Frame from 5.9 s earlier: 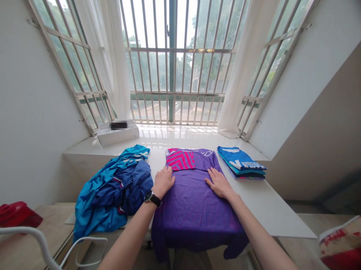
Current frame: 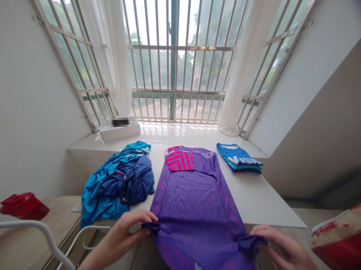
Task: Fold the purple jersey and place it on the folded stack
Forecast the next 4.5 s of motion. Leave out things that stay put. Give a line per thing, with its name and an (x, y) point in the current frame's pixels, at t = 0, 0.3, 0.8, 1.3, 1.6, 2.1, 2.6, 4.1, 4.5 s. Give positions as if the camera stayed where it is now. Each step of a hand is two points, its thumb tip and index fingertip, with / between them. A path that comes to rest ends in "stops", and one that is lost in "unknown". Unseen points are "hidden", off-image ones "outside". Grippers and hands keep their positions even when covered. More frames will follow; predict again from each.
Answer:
purple jersey with pink stripes: (195, 201) (195, 185) (195, 185) (195, 185) (194, 185) (193, 183) (193, 183) (193, 180) (192, 180)
left hand: (153, 226)/(153, 226) (167, 175)/(166, 176) (166, 171)/(169, 170) (166, 172)/(168, 171) (166, 171)/(168, 170) (166, 170)/(167, 171) (168, 172)/(168, 169) (171, 172)/(172, 166) (171, 172)/(170, 171)
right hand: (258, 245)/(256, 238) (224, 182)/(224, 183) (222, 179)/(221, 180) (222, 178)/(221, 178) (223, 177)/(223, 177) (214, 174)/(213, 175) (186, 164)/(184, 164) (173, 170)/(173, 173) (173, 171)/(171, 172)

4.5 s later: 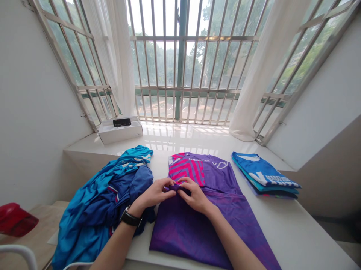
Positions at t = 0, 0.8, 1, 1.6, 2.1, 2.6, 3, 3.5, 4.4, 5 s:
left hand: (176, 193)/(175, 190) (178, 200)/(178, 178) (177, 208)/(181, 189) (170, 219)/(168, 189) (167, 219)/(172, 195) (178, 186)/(180, 183) (171, 186)/(174, 187) (172, 186)/(173, 185) (168, 184)/(173, 185) (189, 207)/(187, 185)
right hand: (179, 191)/(176, 191) (180, 189)/(179, 193) (180, 188)/(179, 191) (177, 188)/(177, 188) (177, 188)/(174, 184) (178, 189)/(176, 183) (180, 186)/(178, 180) (242, 189)/(239, 189) (239, 196)/(240, 197) (226, 211)/(229, 194)

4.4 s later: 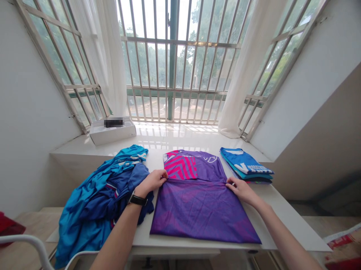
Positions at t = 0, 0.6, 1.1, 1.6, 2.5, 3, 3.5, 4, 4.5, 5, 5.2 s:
purple jersey with pink stripes: (197, 195) (197, 195) (197, 195) (197, 195) (197, 195) (197, 205) (198, 209) (198, 191) (197, 191) (195, 189) (195, 187)
left hand: (164, 179)/(168, 180) (184, 196)/(181, 178) (183, 201)/(178, 182) (184, 209)/(179, 187) (173, 245)/(177, 213) (151, 251)/(171, 234) (155, 248)/(160, 241) (171, 170)/(170, 173) (167, 169)/(166, 172) (165, 171)/(165, 171) (164, 170)/(164, 168)
right hand: (226, 184)/(227, 186) (216, 198)/(218, 184) (216, 199)/(219, 184) (215, 209)/(217, 191) (233, 239)/(228, 215) unknown

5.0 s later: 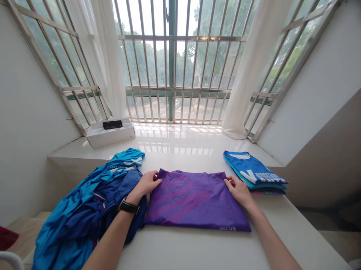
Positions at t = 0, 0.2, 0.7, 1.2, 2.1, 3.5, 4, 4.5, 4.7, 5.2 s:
purple jersey with pink stripes: (195, 199) (195, 197) (195, 198) (193, 192) (190, 191) (189, 182) stops
left hand: (161, 178)/(161, 177) (160, 177)/(160, 175) (164, 176)/(165, 168) (180, 193)/(178, 177) (188, 204)/(185, 184) (198, 211)/(197, 188) (194, 215)/(197, 206) (182, 233)/(191, 206) (173, 228)/(185, 207) (173, 223)/(174, 215)
right hand: (225, 179)/(226, 181) (225, 179)/(226, 181) (229, 181)/(228, 176) (204, 199)/(206, 183) (191, 183)/(193, 170) (195, 182)/(191, 174) (196, 183)/(193, 177) (198, 185)/(195, 179) stops

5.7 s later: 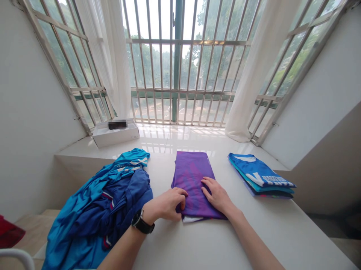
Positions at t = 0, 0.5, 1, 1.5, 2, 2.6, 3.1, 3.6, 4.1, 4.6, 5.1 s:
left hand: (180, 217)/(184, 212) (175, 217)/(185, 212) (177, 216)/(183, 211) (176, 213)/(179, 210) (179, 195)/(182, 193) (187, 197)/(183, 189) (185, 190)/(182, 196) (186, 187)/(183, 188) (192, 230)/(192, 221) (198, 222)/(197, 221) (187, 221)/(192, 218)
right hand: (203, 187)/(200, 181) (203, 187)/(200, 181) (203, 187)/(200, 181) (203, 187)/(200, 181) (202, 188)/(199, 185) (195, 198)/(197, 203) (194, 202)/(197, 205) (196, 188)/(200, 197) (198, 186)/(201, 193) stops

